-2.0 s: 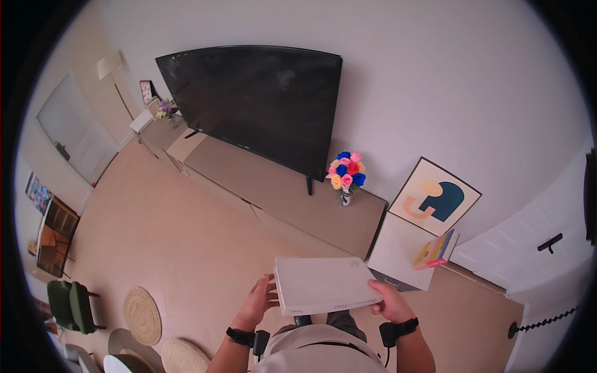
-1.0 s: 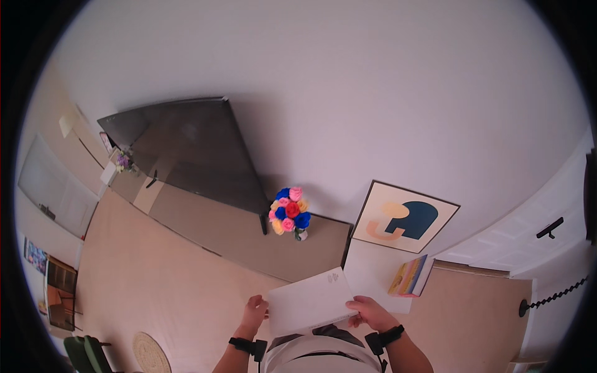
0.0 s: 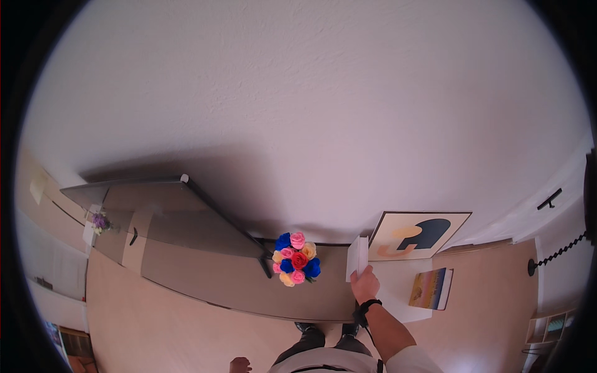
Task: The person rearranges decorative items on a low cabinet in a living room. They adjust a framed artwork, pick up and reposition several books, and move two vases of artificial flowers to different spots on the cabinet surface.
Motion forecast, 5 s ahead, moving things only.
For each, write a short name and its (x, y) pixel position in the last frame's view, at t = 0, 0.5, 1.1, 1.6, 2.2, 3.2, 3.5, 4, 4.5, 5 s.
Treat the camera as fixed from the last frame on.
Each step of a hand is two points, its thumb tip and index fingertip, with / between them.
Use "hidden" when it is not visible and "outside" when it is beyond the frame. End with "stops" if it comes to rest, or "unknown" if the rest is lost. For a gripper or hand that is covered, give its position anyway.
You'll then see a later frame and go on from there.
colorful yellow, pink and blue book: (431, 289) (431, 289) (431, 289) (432, 286) (424, 291) (356, 325) (351, 347) (394, 320) (389, 318) (355, 330)
left hand: (245, 361)/(247, 360) (237, 355)/(239, 355) (250, 364)/(250, 363) (284, 346)/(284, 344) (359, 321)/(355, 314) (300, 336)/(313, 324) (285, 338)/(298, 323) (343, 360)/(336, 323) (355, 339)/(362, 313) (318, 339)/(313, 323)
right hand: (355, 273)/(367, 273) (355, 271)/(366, 271) (355, 278)/(375, 268) (428, 305)/(445, 297) (455, 308)/(446, 314) (419, 336)/(412, 332) outside/(406, 358) (420, 331)/(416, 309) (424, 314)/(406, 315) (407, 334)/(395, 325)

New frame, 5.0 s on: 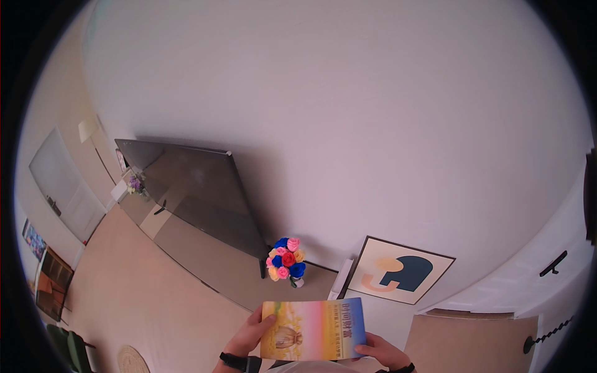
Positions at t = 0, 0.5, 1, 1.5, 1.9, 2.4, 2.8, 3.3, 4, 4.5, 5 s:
colorful yellow, pink and blue book: (312, 329) (312, 309) (321, 277) (326, 272) (329, 271) (331, 265) (326, 266) (329, 261) (327, 260) stops
left hand: (275, 317)/(278, 307) (250, 332)/(252, 332) (212, 342)/(214, 344) (204, 324)/(207, 319) (203, 327)/(203, 329) (199, 326)/(201, 327) (202, 327)/(203, 329) (199, 327)/(200, 327) (202, 328)/(203, 328) (204, 325)/(206, 327) (204, 331)/(207, 331)
right hand: (356, 346)/(350, 338) (321, 328)/(340, 326) (315, 294)/(330, 297) (322, 289)/(336, 291) (325, 286)/(354, 276) (326, 278)/(351, 276) (323, 280)/(350, 275) (326, 275)/(353, 272) (324, 276)/(352, 270) (327, 273)/(354, 269) (282, 311)/(292, 305)

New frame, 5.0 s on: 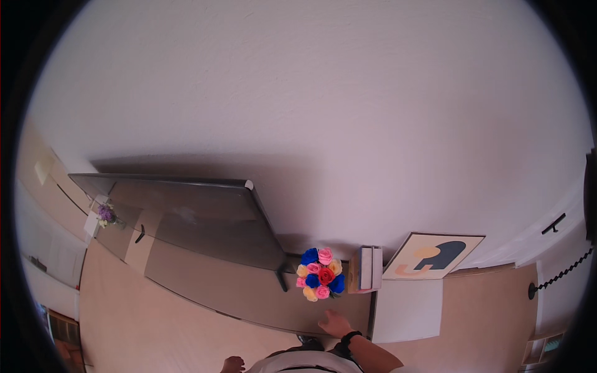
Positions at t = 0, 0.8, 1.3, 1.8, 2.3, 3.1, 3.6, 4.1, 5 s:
left hand: (240, 362)/(242, 361) outside outside outside/(230, 372) (263, 349)/(265, 349) (380, 261)/(369, 247) (393, 250)/(384, 232) (397, 254)/(391, 236) (389, 263)/(380, 250)
right hand: (320, 322)/(327, 312) (315, 293)/(328, 282) (323, 290)/(331, 282) (324, 313)/(340, 303) (396, 330)/(403, 328) (463, 252)/(470, 245) (463, 252)/(467, 242) (462, 252)/(464, 243) (459, 271)/(467, 263)

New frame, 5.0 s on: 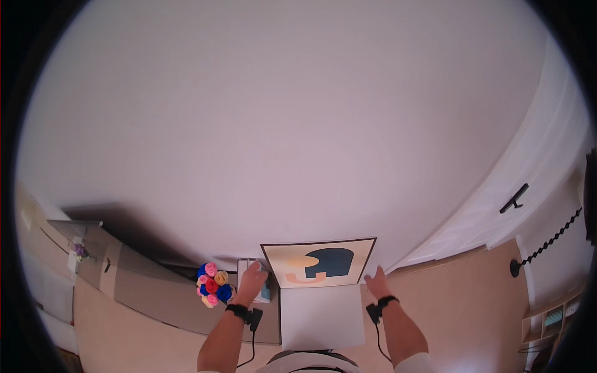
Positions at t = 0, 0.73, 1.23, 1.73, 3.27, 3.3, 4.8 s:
left hand: (265, 274)/(259, 262) outside outside outside outside outside outside
right hand: (365, 275)/(379, 265) (367, 359)/(367, 361) outside outside (318, 361)/(322, 349) (318, 359)/(321, 347) (307, 351)/(315, 341)

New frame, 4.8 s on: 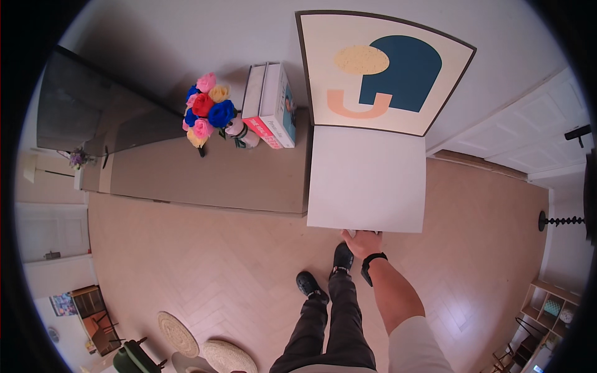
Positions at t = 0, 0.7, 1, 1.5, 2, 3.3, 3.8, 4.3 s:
left hand: outside/(244, 372) outside/(243, 371) outside/(240, 372) outside/(241, 369) (244, 370)/(245, 363) (263, 340)/(264, 333) (259, 331)/(258, 326) (267, 346)/(269, 342)
right hand: (345, 231)/(356, 218) (344, 231)/(358, 219) (343, 230)/(357, 219) (347, 231)/(357, 220) (370, 241)/(376, 235) (412, 217)/(396, 225) (400, 220)/(393, 218) (382, 234)/(380, 228)

